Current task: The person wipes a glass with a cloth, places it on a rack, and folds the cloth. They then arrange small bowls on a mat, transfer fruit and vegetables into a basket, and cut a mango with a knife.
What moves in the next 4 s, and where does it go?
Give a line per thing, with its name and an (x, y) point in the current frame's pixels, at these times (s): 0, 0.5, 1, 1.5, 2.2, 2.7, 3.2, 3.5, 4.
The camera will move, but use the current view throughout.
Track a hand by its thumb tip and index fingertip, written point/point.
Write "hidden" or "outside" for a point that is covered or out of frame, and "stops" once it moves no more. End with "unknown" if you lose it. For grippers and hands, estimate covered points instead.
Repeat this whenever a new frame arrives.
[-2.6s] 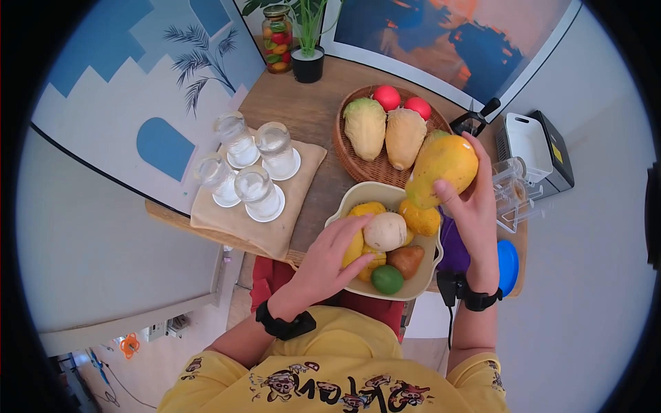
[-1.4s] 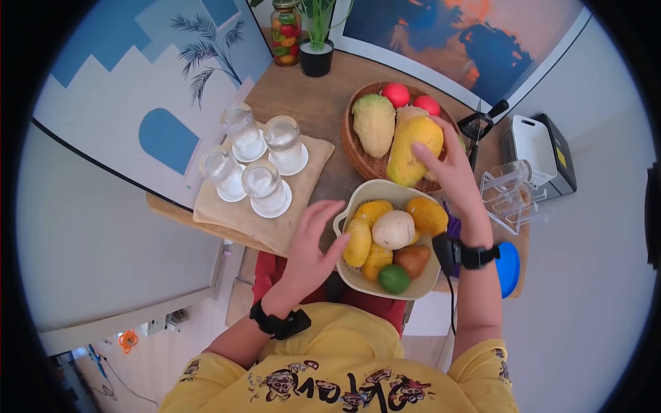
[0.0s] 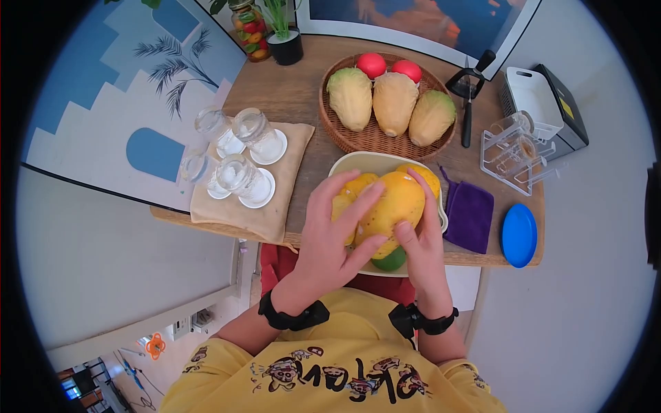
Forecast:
speckled yellow papaya: (391, 212) (399, 226) (399, 221) (401, 221) (345, 218) (382, 226) (407, 218) (409, 218) (415, 215)
cream plastic colander: (382, 213) (382, 213) (382, 213) (382, 213) (382, 213) (382, 213) (379, 214) (376, 216) (370, 226)
left hand: (382, 240)/(380, 191) (379, 241)/(368, 185) (385, 258)/(379, 198) (385, 253)/(372, 183) (342, 209)/(344, 173) (354, 220)/(360, 182) (329, 210)/(332, 180) (319, 214)/(321, 179) (315, 219)/(318, 184)
right hand: (391, 223)/(409, 173) (419, 218)/(414, 182) (402, 233)/(417, 177) (422, 216)/(413, 180) (384, 226)/(390, 188) (376, 248)/(399, 183) (401, 231)/(430, 177) (404, 231)/(433, 178) (410, 227)/(439, 179)

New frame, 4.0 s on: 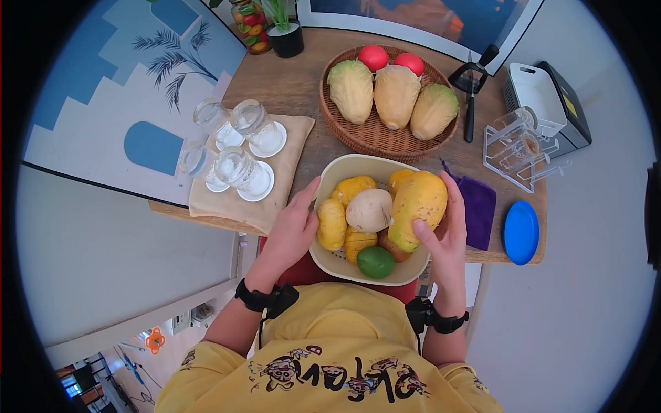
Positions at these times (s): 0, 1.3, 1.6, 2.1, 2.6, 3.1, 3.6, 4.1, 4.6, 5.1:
speckled yellow papaya: (417, 210) (369, 216) (378, 222) (373, 221) (380, 106) (375, 123) stops
wrinkled golden-yellow papaya: (403, 181) (403, 181) (403, 181) (403, 181) (403, 181) (403, 181) (403, 181) (403, 181) (427, 188) (386, 236)
left hand: (315, 213)/(318, 177) (361, 201)/(365, 174) (384, 235)/(374, 170) (377, 244)/(365, 174) (343, 236)/(340, 195) (346, 236)/(349, 203) (337, 217)/(335, 189) (344, 207)/(344, 176) (370, 224)/(369, 183) (391, 247)/(395, 201)
right hand: (412, 222)/(441, 173) (359, 266)/(368, 205) (373, 251)/(400, 185) (375, 238)/(388, 175) (377, 100)/(381, 72) (377, 115)/(385, 91) (430, 143)/(430, 122) (428, 212)/(440, 169) (432, 216)/(439, 176) (409, 251)/(420, 203)

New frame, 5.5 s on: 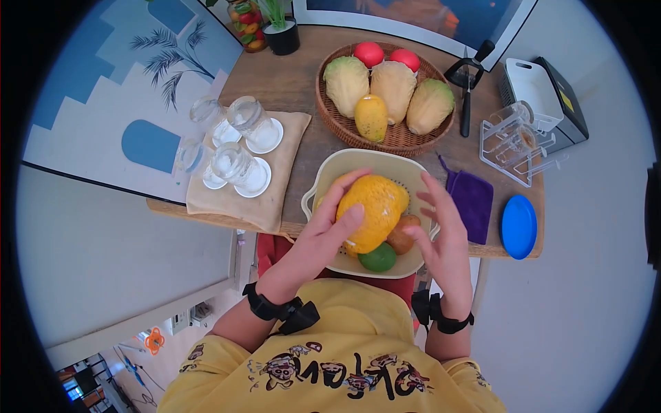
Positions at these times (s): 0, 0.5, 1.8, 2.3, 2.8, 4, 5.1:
wrinkled golden-yellow papaya: (371, 212) (402, 211) (368, 205) (405, 207) (410, 113) (402, 129) (402, 129)
round white jicama: (368, 202) (368, 202) (368, 202) (368, 202) (368, 202) (368, 202) (395, 208)
left hand: (365, 209)/(372, 174) (387, 243)/(390, 183) (339, 186)/(367, 171) (368, 227)/(376, 193) (341, 236)/(348, 208) (352, 243)/(362, 191) (391, 240)/(390, 180)
right hand: (394, 238)/(415, 184) (392, 233)/(417, 173) (374, 257)/(397, 185) (397, 233)/(404, 163) (401, 131)/(405, 90) (432, 212)/(435, 190) (391, 237)/(413, 178)

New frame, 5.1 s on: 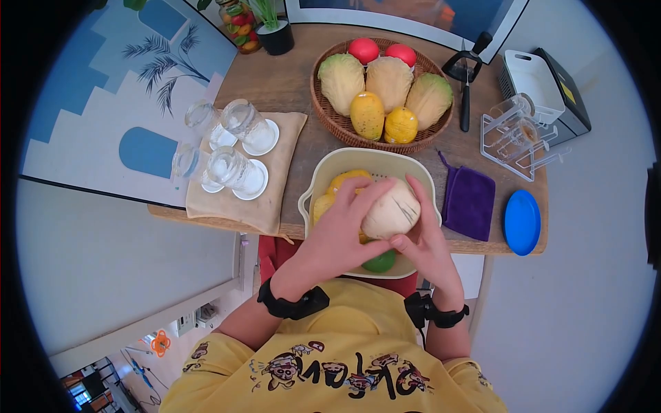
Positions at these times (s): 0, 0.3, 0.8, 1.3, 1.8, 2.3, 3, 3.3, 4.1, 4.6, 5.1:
round white jicama: (390, 209) (386, 209) (367, 204) (396, 216) (376, 222) (423, 83) (410, 90) stops
long pale yellow papaya: (323, 210) (323, 210) (323, 210) (323, 210) (323, 210) (323, 210) (323, 210) (323, 210) (333, 217) (384, 212) (398, 214)
left hand: (387, 241)/(384, 180) (384, 231)/(376, 179) (335, 194)/(374, 187) (397, 274)/(401, 195) (376, 248)/(368, 182) (361, 246)/(362, 205) (331, 214)/(329, 184) (335, 206)/(335, 177) (333, 244)/(342, 187) (384, 264)/(396, 213) (382, 264)/(392, 197)
right hand: (387, 238)/(409, 177) (393, 238)/(414, 178) (369, 247)/(385, 183) (375, 242)/(399, 182) (375, 244)/(382, 183) (419, 78)/(424, 65) (440, 128)/(440, 115) (412, 235)/(408, 208) (387, 244)/(387, 209) (382, 243)/(395, 183) (398, 242)/(404, 186)

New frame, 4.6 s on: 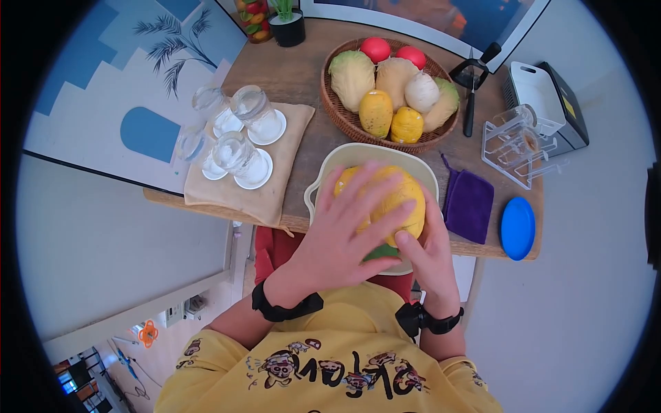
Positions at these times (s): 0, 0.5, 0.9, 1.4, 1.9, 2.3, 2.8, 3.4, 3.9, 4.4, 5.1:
long pale yellow papaya: (399, 206) (410, 209) (412, 212) (395, 210) (409, 201) (380, 205) (394, 154) (375, 71) (379, 77) stops
orange-yellow papaya: (348, 183) (348, 183) (348, 183) (348, 183) (348, 183) (348, 183) (348, 183) (348, 183) (348, 183) (348, 183) (363, 176)
left hand: (392, 258)/(412, 207) (391, 258)/(409, 191) (400, 261)/(393, 165) (396, 254)/(408, 179) (392, 249)/(382, 162) (396, 243)/(376, 161) (371, 232)/(366, 176) (334, 234)/(339, 202) (339, 226)/(344, 199) (359, 223)/(364, 191) (349, 200)/(377, 179)
right hand: (395, 237)/(407, 180) (410, 236)/(415, 183) (439, 233)/(401, 192) (410, 229)/(403, 180) (412, 220)/(418, 174) (387, 235)/(402, 175) (393, 158)/(397, 112) (359, 66)/(382, 54) (405, 54)/(413, 45) (414, 220)/(415, 197) (395, 232)/(397, 202)

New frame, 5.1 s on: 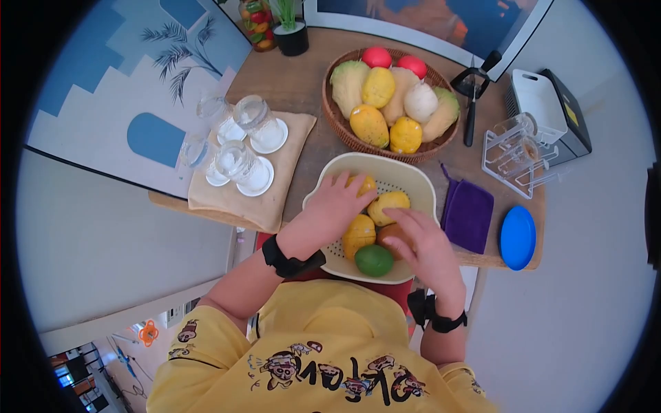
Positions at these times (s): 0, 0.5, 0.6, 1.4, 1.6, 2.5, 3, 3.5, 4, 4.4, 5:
orange-yellow papaya: (360, 186) (360, 196) (355, 196) (405, 197) (406, 199) (375, 203) (472, 58) (429, 75) (432, 80) stops
left hand: (347, 209)/(374, 188) (342, 215)/(369, 195) (345, 214)/(365, 192) (369, 188)/(395, 180) (370, 196)/(385, 181) (372, 212)/(362, 181) (362, 226)/(368, 205) (349, 232)/(354, 218) (356, 232)/(361, 220) (341, 214)/(343, 199) (357, 215)/(359, 194)
right hand: (389, 241)/(391, 212) (405, 245)/(408, 220) (409, 245)/(411, 219) (384, 234)/(437, 166) (383, 232)/(437, 166) (359, 244)/(387, 175) (457, 66)/(477, 56) (419, 76)/(441, 68) (439, 72)/(446, 74) (455, 111)/(459, 97) (387, 226)/(374, 199)

